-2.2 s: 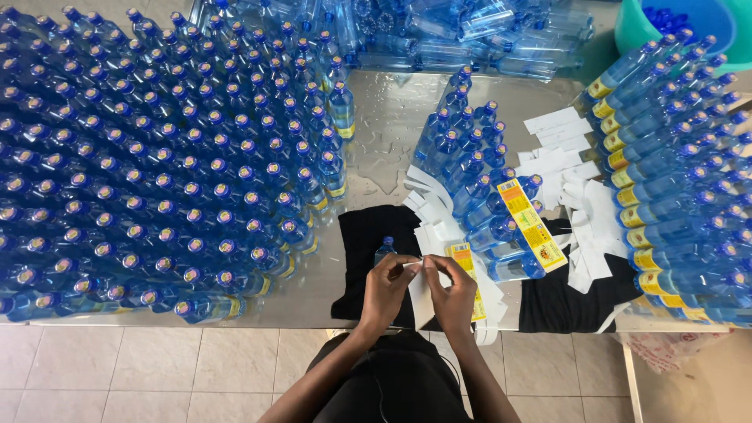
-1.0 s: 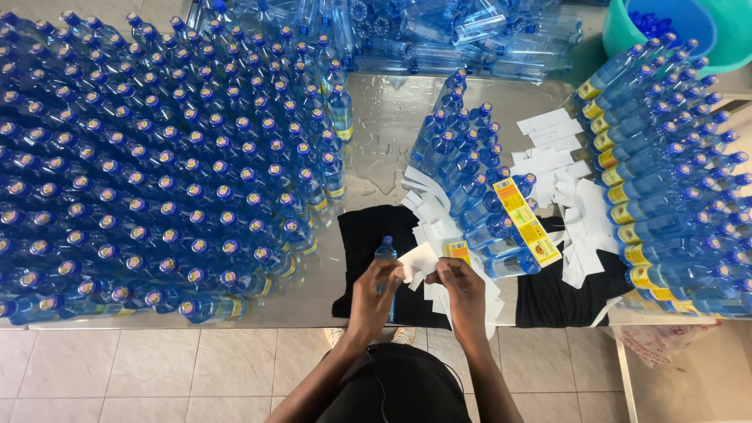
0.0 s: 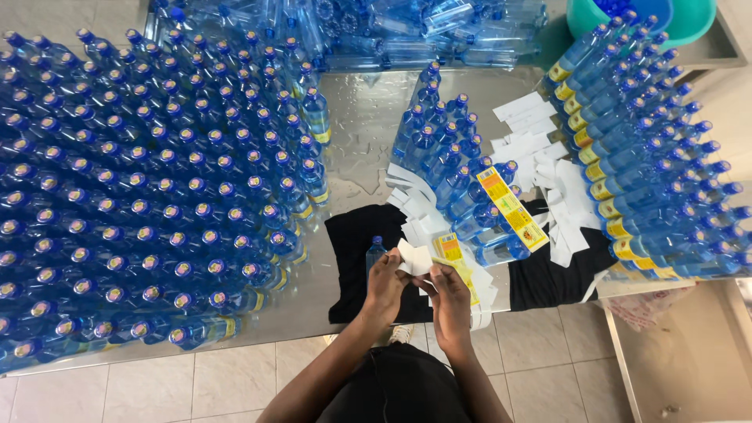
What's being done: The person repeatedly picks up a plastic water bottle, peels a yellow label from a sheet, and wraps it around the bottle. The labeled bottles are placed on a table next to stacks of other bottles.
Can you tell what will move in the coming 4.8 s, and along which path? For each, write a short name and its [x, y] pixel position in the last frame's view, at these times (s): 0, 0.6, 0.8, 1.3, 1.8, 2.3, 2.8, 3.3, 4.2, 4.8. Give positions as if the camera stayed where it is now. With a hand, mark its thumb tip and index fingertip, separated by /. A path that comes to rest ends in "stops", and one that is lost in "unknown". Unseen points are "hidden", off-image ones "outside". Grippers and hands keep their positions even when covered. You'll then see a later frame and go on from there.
yellow bottle label: [416, 258] [516, 306] [501, 292] [398, 244] [387, 272] [404, 274] [384, 296] [383, 303] stops
white label backing strip: [408, 255] [418, 212] [421, 205] hidden hidden hidden hidden hidden hidden hidden
left hand: [400, 252]/[407, 251] [392, 187]/[394, 187] [405, 178]/[401, 172] [409, 268]/[399, 249] [386, 268]/[386, 254] [368, 299]/[372, 308] [371, 297]/[367, 309] [370, 309]/[367, 310] [369, 310]/[365, 312] [378, 308]/[372, 309]
right hand: [434, 269]/[429, 267] [546, 316]/[539, 312] [504, 304]/[505, 300] [422, 254]/[413, 248] [410, 272]/[412, 254] [415, 274]/[415, 274] [398, 298]/[402, 302] [397, 303]/[401, 308] stops

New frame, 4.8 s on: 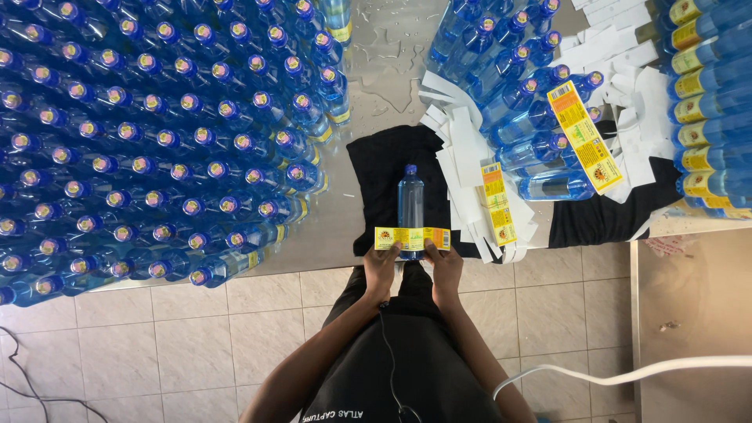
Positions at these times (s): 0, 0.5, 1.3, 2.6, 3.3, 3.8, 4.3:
blue plastic water bottle: [410, 214] [405, 214] [408, 198] [317, 210] [311, 207] stops
yellow bottle label: [411, 239] [400, 232] [392, 211] hidden hidden hidden hidden
left hand: [402, 242]/[395, 242] [394, 235]/[388, 237] [383, 246]/[376, 225] [331, 248]/[336, 236] [444, 172]/[436, 127] [475, 86]/[445, 39] outside
right hand: [425, 239]/[429, 239] [425, 240]/[425, 228] [388, 218]/[402, 200] [322, 228]/[335, 191] [466, 229]/[452, 191] [523, 215]/[485, 178] [589, 206]/[591, 192]

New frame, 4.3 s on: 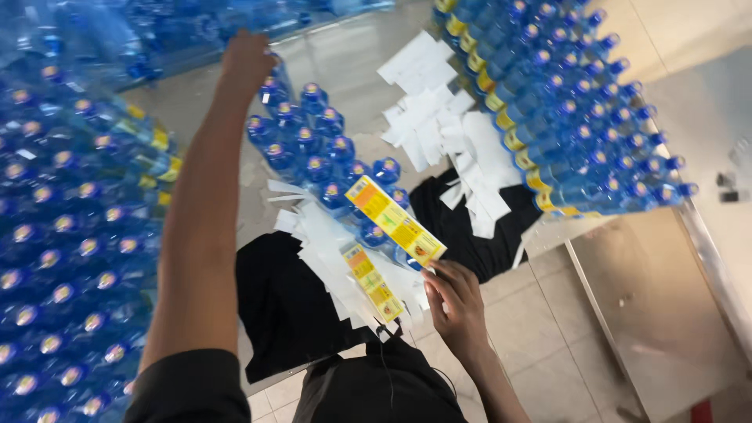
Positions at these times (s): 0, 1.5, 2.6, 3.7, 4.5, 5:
blue plastic water bottle: [274, 78] [313, 293] [299, 310] stops
yellow bottle label: [396, 220] [322, 278] [286, 321] [294, 316] [292, 329] [280, 322]
left hand: [271, 53]/[264, 38] [301, 244]/[294, 256] [265, 317]/[273, 304] [285, 312]/[287, 301] [283, 320]/[293, 311] [279, 321]/[281, 315]
right hand: [427, 284]/[422, 272] [351, 297]/[351, 278] [278, 329]/[277, 302] [294, 312]/[293, 300] [298, 316]/[291, 307] [289, 312]/[281, 307]

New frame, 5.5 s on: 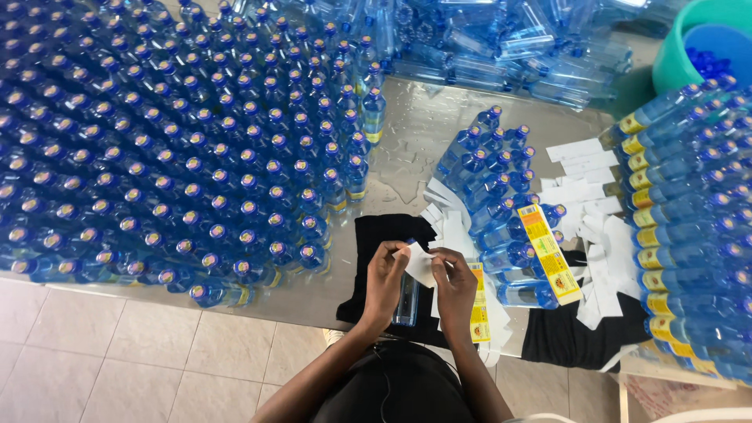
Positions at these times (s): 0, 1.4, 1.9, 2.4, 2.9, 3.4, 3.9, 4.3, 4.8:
yellow bottle label: [419, 263] [451, 282] [462, 296] [455, 297] [537, 314] [400, 276] [383, 269] [410, 295] [408, 308]
white label backing strip: hidden hidden hidden [448, 277] [447, 223] hidden hidden hidden hidden
left hand: [405, 253]/[411, 251] [432, 269]/[441, 268] [454, 273]/[457, 263] [439, 266]/[446, 270] [429, 190]/[423, 197] [391, 264]/[400, 268] [379, 271]/[376, 269] [401, 296]/[397, 295] [401, 308]/[396, 314]
right hand: [436, 259]/[431, 257] [446, 276]/[440, 271] [465, 274]/[459, 271] [466, 285]/[460, 280] [559, 333]/[557, 328] [416, 310]/[409, 306] [437, 305]/[430, 289] [425, 304]/[424, 307] [421, 312]/[424, 316]

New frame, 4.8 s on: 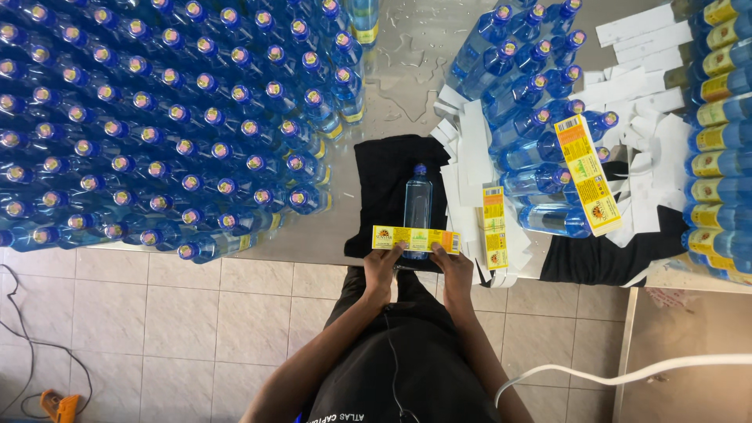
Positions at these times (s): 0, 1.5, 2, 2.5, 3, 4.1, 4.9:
blue plastic water bottle: [417, 213] [413, 213] [411, 223] [411, 229] [426, 214] [287, 252] [283, 247]
yellow bottle label: [416, 240] [411, 234] [406, 228] [400, 225] [408, 224] hidden hidden
left hand: [408, 241]/[403, 246] [408, 238]/[404, 242] [407, 235]/[402, 235] [404, 231]/[399, 232] [387, 241]/[374, 221] [329, 255]/[308, 238] [321, 248]/[305, 252]
right hand: [430, 243]/[433, 245] [430, 245]/[448, 235] [432, 235]/[427, 233] [410, 231]/[405, 230] [411, 233]/[418, 211] [361, 245]/[365, 211] [495, 52]/[510, 47]

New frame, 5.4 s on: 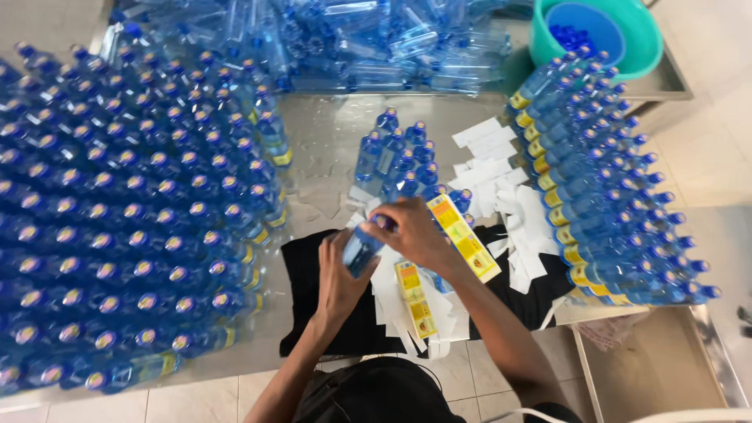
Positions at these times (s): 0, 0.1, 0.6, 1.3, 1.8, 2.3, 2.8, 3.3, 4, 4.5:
blue plastic water bottle: [364, 247] [366, 272] [351, 301] [357, 302] stops
yellow bottle label: hidden hidden [452, 223] [415, 238] [451, 224] [444, 222] [321, 314] [353, 299] [383, 302] [376, 303]
left hand: [382, 263]/[350, 229] [385, 274]/[357, 247] [365, 285]/[341, 281] [349, 276]/[341, 262] [355, 268]/[352, 256] [332, 284]/[337, 276] [295, 309]/[302, 308] [347, 303]/[346, 298] [365, 293]/[370, 290] [365, 293]/[367, 282]
right hand: [364, 224]/[368, 214] [375, 232]/[377, 226] [454, 251]/[458, 244] [435, 253]/[436, 251] [469, 239]/[467, 239] [462, 235]/[460, 232] [341, 306]/[338, 289] [351, 313]/[356, 285] [377, 309]/[387, 285] [378, 298]/[377, 299]

